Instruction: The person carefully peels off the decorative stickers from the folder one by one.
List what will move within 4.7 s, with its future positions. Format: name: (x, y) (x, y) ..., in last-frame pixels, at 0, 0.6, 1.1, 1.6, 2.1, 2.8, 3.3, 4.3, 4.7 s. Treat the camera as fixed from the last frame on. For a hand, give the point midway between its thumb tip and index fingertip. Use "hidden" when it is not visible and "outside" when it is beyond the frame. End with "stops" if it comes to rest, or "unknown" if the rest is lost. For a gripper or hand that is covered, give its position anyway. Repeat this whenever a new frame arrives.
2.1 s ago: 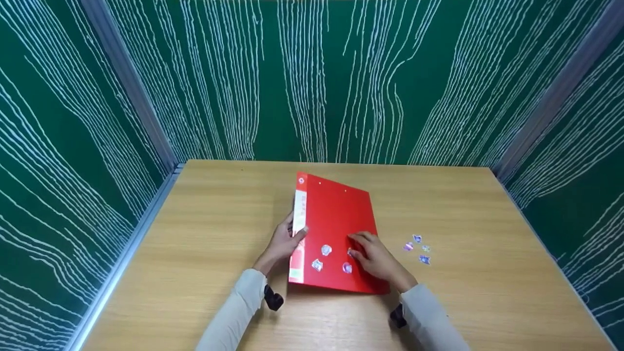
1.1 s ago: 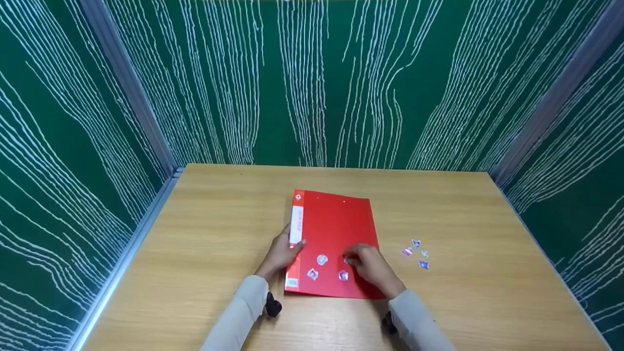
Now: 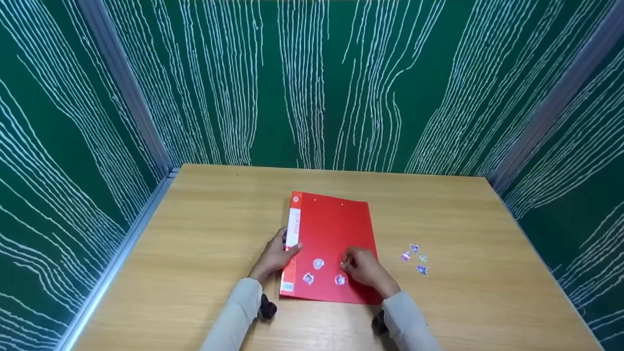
small purple and white sticker: (342, 264) (343, 263) (343, 264) (345, 265) (348, 264) (370, 249) (390, 238) (397, 236) (400, 237)
right hand: (355, 263) (355, 262) (357, 262) (359, 262) (361, 260) (382, 244) (404, 232) (416, 233) (415, 233)

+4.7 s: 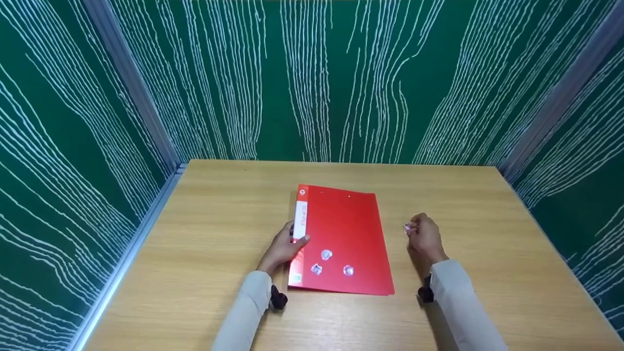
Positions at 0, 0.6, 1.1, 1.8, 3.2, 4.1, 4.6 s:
right hand: (424, 224) (422, 224) (420, 223) (422, 221) (418, 225) (388, 240) (372, 249)

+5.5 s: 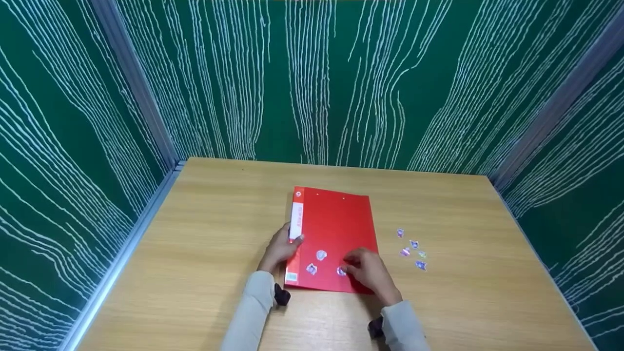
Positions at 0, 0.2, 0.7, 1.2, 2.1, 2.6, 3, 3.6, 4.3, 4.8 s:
small pink and purple sticker: (341, 271) (341, 271) (341, 271) (341, 271) (342, 270) (343, 267) (359, 261) (388, 261) (402, 264) (405, 264)
right hand: (355, 262) (354, 264) (353, 267) (354, 269) (358, 267) (359, 265) (377, 259) (405, 259) (421, 262) (422, 265)

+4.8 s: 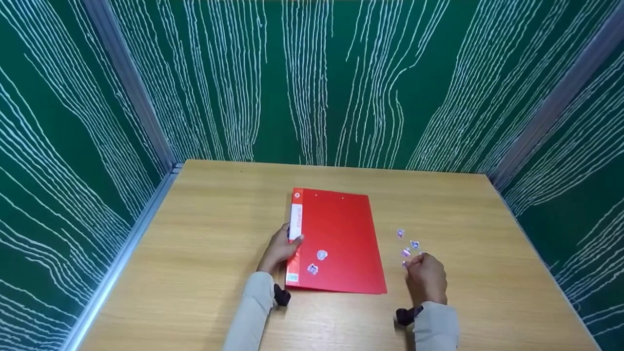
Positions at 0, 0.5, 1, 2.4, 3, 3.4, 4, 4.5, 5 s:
right hand: (423, 265) (423, 264) (410, 256) (351, 250) (340, 251) stops

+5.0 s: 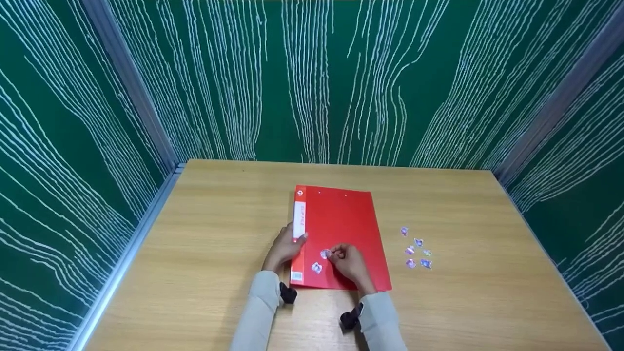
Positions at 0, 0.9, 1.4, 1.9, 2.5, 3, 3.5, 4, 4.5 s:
round pale white sticker: (326, 253) (330, 252) (346, 249) (363, 244) (390, 241) (396, 242) stops
right hand: (341, 253) (346, 251) (361, 247) (378, 241) (405, 237) (413, 237) (414, 238) stops

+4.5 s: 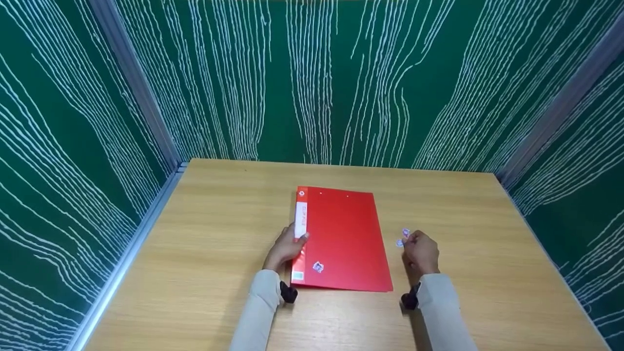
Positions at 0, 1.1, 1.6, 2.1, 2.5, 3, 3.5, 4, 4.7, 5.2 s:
right hand: (419, 241) (418, 237) (409, 234) (391, 238) (382, 241) (365, 246) (345, 251) (332, 256) (329, 260) (328, 263)

